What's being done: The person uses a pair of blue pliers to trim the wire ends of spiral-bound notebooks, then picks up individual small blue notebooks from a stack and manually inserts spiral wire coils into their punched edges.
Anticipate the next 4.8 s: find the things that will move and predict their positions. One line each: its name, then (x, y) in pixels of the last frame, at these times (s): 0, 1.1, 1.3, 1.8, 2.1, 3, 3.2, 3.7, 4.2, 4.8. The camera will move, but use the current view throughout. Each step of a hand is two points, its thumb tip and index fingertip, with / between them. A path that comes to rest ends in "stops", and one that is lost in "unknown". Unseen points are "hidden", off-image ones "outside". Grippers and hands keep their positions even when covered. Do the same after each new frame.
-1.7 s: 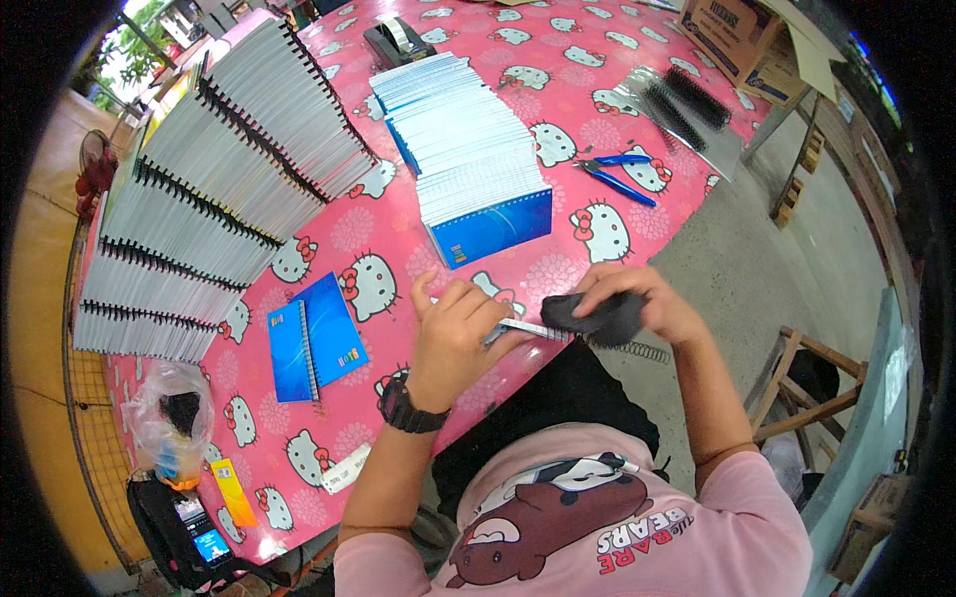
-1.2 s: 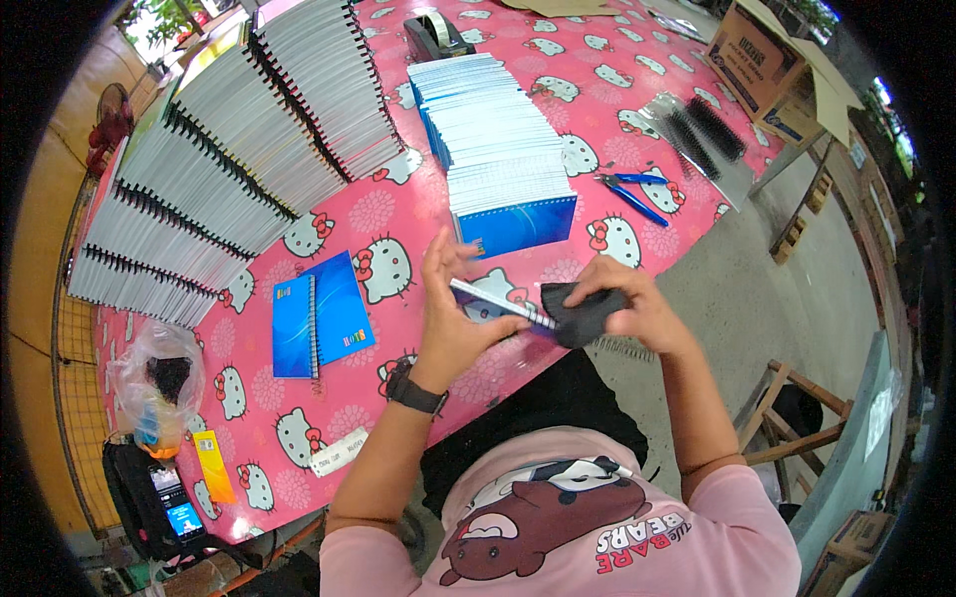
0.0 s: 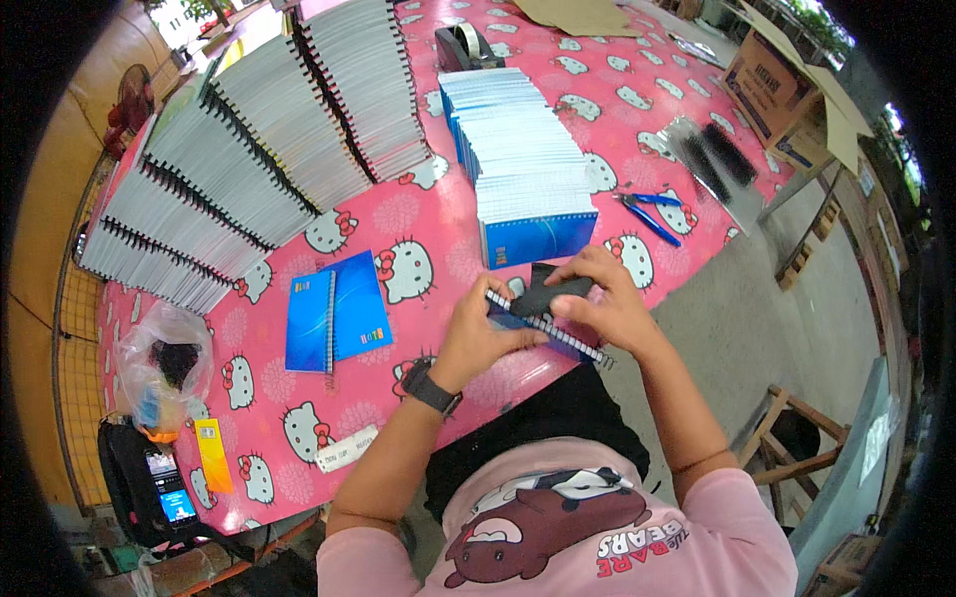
black rubber pad: (547, 293) (653, 231) stops
small blue notebook: (544, 331) (491, 339) (383, 345) (293, 309) (367, 293) (377, 287) (372, 285) stops
small blue notebook: (311, 321) (311, 321) (311, 321) (357, 293) (409, 283) hidden hidden hidden hidden hidden
small blue notebook: (539, 239) (539, 239) (539, 239) (539, 239) (539, 239) (539, 239) (539, 239) (526, 229) (526, 227) (519, 265)
black spiral wire coil: (550, 328) (485, 323) (371, 313) (260, 319) (333, 299) (343, 293) stops
left hand: (531, 333)/(503, 298) (483, 329)/(462, 317) (341, 330)/(309, 314) (278, 343)/(258, 333) (372, 328)/(333, 305) (359, 340)/(348, 323) (358, 337)/(347, 318) (419, 277)/(400, 232) (479, 261)/(450, 212) (500, 279)/(483, 243)
right hand: (553, 310)/(557, 286) (482, 342)/(478, 315) (417, 273)/(399, 244) (384, 302)/(388, 278) (432, 279)/(429, 252) (409, 255)/(383, 256) (407, 262)/(378, 260) (551, 220)/(545, 198) (557, 215)/(551, 200) (545, 244)/(550, 244)

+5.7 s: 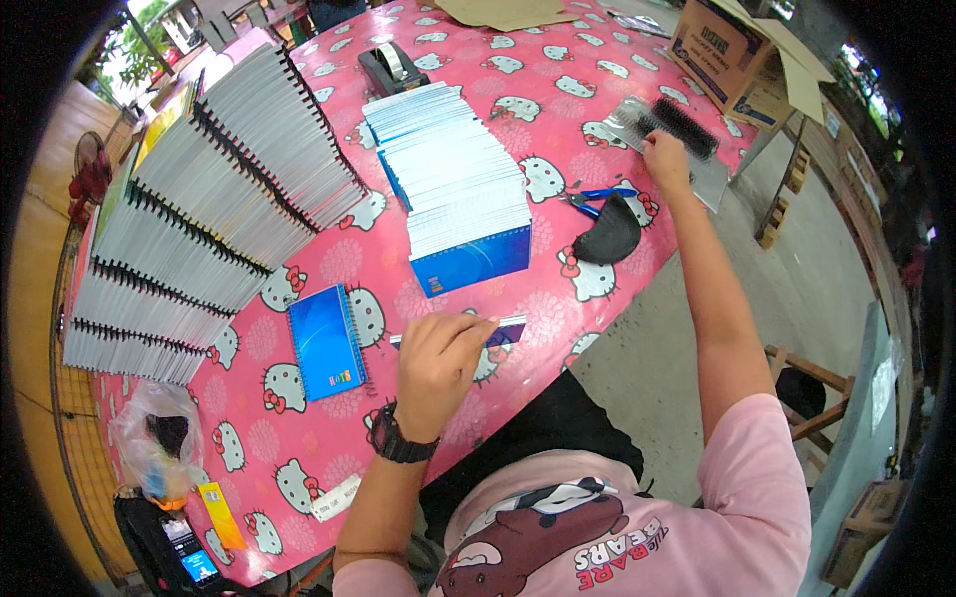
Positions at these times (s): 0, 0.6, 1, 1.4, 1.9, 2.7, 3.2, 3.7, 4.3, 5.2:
black rubber pad: (608, 233) (608, 233) (608, 233) (608, 233) (608, 233) (608, 233) (608, 234) (575, 310) (548, 328) (493, 341)
small blue notebook: (463, 334) (466, 333) (463, 335) (464, 334) (469, 337) (473, 340) (475, 344) (475, 347) (475, 338) (503, 347)
black spiral wire coil: (651, 140) (576, 312) (573, 327) (572, 324) (576, 330) (578, 335) (589, 342) (578, 359) (552, 354) (527, 366)
left hand: (481, 338)/(489, 322) (491, 336)/(495, 321) (490, 339)/(492, 325) (494, 341)/(491, 326) (501, 341)/(498, 326) (508, 346)/(500, 333) (532, 358)/(526, 335) (498, 359)/(481, 340) (483, 339)/(417, 289) (496, 357)/(457, 333)
right hand: (645, 143)/(649, 137) (563, 322)/(553, 307) (554, 338)/(539, 322) (552, 335)/(541, 315) (551, 333)/(538, 303) (544, 348)/(530, 314) (606, 250)/(620, 196) (613, 315)/(564, 302) (572, 334)/(536, 317) (513, 344)/(491, 335)

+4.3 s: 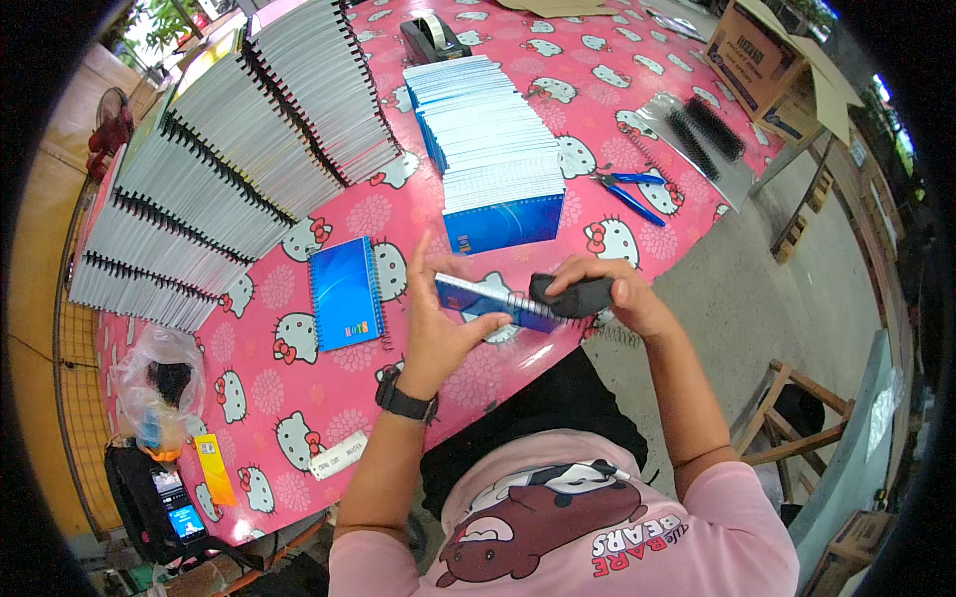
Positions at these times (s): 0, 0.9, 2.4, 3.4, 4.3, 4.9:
black rubber pad: (574, 294) (519, 300) (535, 285) (543, 298) (618, 222) (615, 218)
small blue notebook: (496, 303) (517, 319) (531, 331) (512, 298) (543, 310) (515, 311)
black spiral wire coil: (575, 321) (550, 329) (553, 328) (537, 289) (566, 301) (547, 299)
left hand: (506, 301)/(445, 244) (515, 324)/(477, 296) (523, 334)/(495, 302) (479, 304)/(479, 283) (492, 311)/(491, 290) (492, 312)/(481, 301)
right hand: (598, 301)/(561, 284) (541, 303)/(516, 296) (545, 285)/(540, 282) (552, 354)/(539, 296) (614, 242)/(633, 210) (515, 315)/(501, 291)

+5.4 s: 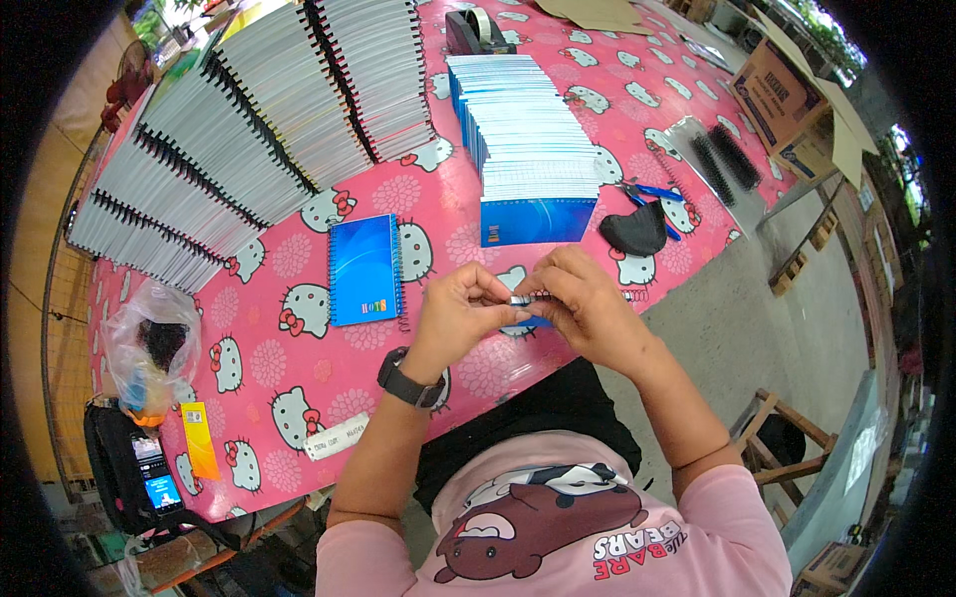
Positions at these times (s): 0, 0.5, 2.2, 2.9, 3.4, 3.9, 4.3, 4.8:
small blue notebook: (533, 312) (537, 315) (362, 264) (328, 273) stops
small blue notebook: (536, 222) (536, 222) (536, 222) (536, 222) (533, 216) (506, 263) (510, 265) (510, 282)
black spiral wire coil: (568, 298) (539, 292) (398, 271) (363, 274) stops
left hand: (514, 310)/(502, 294) (511, 301)/(507, 287) (355, 322)/(331, 298) (323, 335)/(301, 317) (417, 254)/(403, 198) (472, 274)/(461, 254) (509, 275)/(524, 255) (523, 287)/(531, 269)
right hand: (536, 307)/(524, 285) (528, 311)/(529, 280) (400, 230)/(377, 222) (348, 233)/(329, 227) (562, 207)/(558, 183) (551, 247)/(551, 243) (602, 189)/(599, 183) (683, 177)/(679, 156)

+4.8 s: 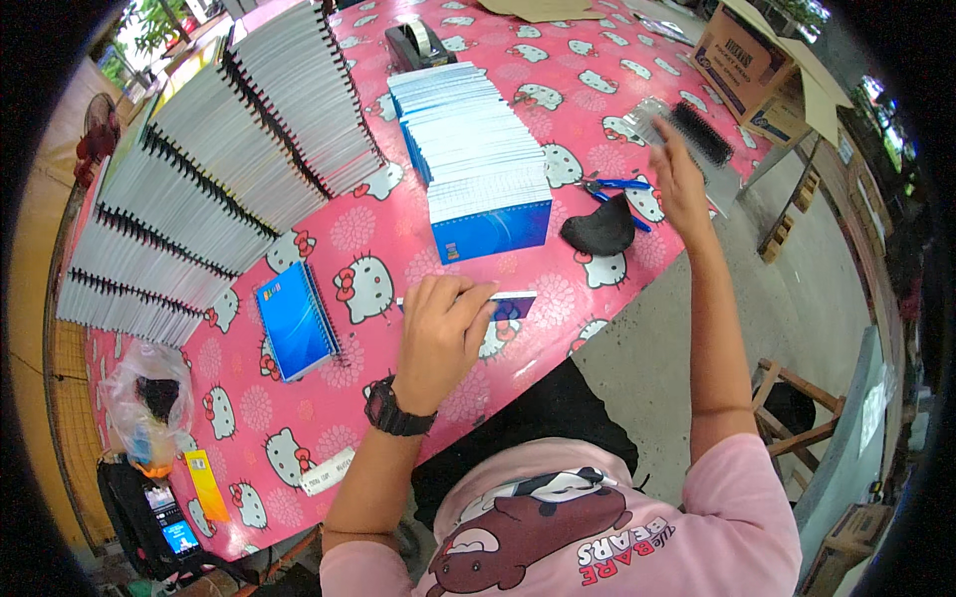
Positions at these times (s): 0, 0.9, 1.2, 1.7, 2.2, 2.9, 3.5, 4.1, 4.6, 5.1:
black rubber pad: (600, 227) (600, 227) (600, 227) (597, 228) (576, 312) (540, 291) (487, 289) (590, 266) stops
small blue notebook: (469, 306) (474, 310) (471, 316) (471, 318) (478, 325) (477, 315) (494, 324) (507, 323) (495, 341) (349, 329)
black spiral wire coil: (665, 149) (574, 302) (568, 318) (589, 338) (579, 360) (542, 323) (486, 322) (517, 305) (516, 336) (351, 290)
left hand: (487, 307)/(492, 288) (497, 316)/(498, 296) (527, 327)/(526, 303) (538, 335)/(528, 314) (496, 338)/(479, 313) (476, 312)/(440, 267) (482, 330)/(449, 302) (479, 315)/(462, 296) (495, 342)/(480, 328) (292, 297)/(274, 270)
right hand: (649, 164)/(642, 142) (569, 308)/(554, 277) (563, 319)/(545, 276) (587, 253)/(618, 204) (607, 315)/(559, 305) (560, 300)/(533, 284) (512, 304)/(493, 290) (595, 284)/(610, 244) (493, 350)/(500, 317) (504, 314)/(499, 251)

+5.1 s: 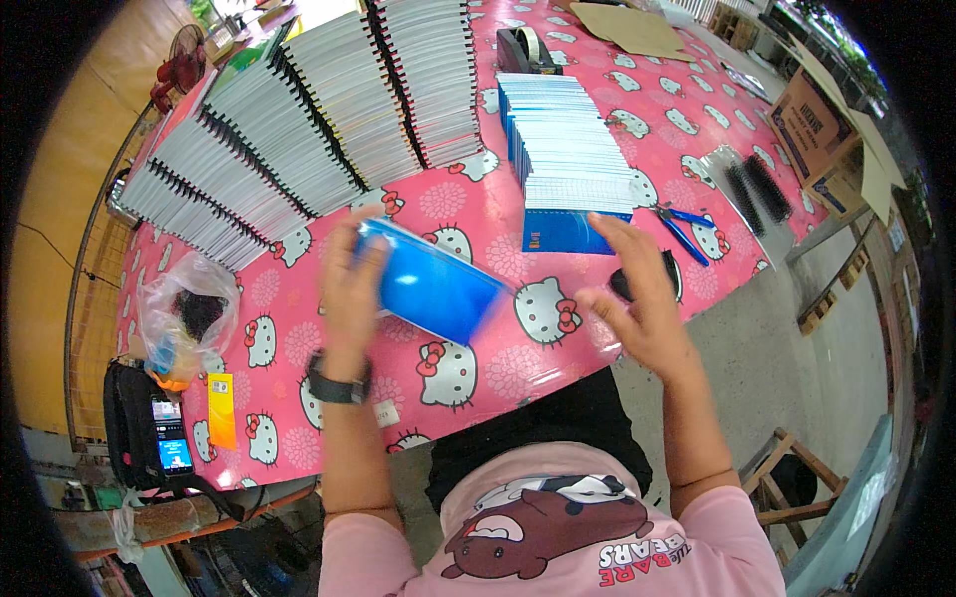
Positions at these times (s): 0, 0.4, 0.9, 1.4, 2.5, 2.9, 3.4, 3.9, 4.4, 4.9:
small blue notebook: (430, 284) (366, 271) (367, 255) (370, 267) stops
small blue notebook: (575, 231) (575, 231) (570, 227) (542, 280) (532, 284) (534, 283) (538, 284) (526, 286) (527, 286) (528, 296)
black spiral wire coil: (441, 249) (334, 277) (335, 250) (336, 272) stops
black spiral wire coil: hidden hidden hidden hidden (713, 192) (726, 191) (740, 202) (683, 243) (626, 291) (620, 309)
left hand: (382, 241)/(369, 212) (350, 304)/(326, 300) (411, 286)/(361, 258) (514, 303)/(510, 260) (538, 291)/(563, 273) (541, 292)/(566, 273) (545, 293)/(569, 272) (548, 292)/(562, 273) (554, 292)/(566, 280) (571, 314)/(575, 287)
right hand: (579, 299)/(588, 243) (606, 276)/(605, 247) (592, 223)/(590, 196) (567, 285)/(574, 267) (707, 193)/(714, 188) (716, 193)/(719, 179) (731, 191)/(737, 192) (675, 224)/(662, 216) (608, 296)/(603, 278) (599, 299)/(591, 256)

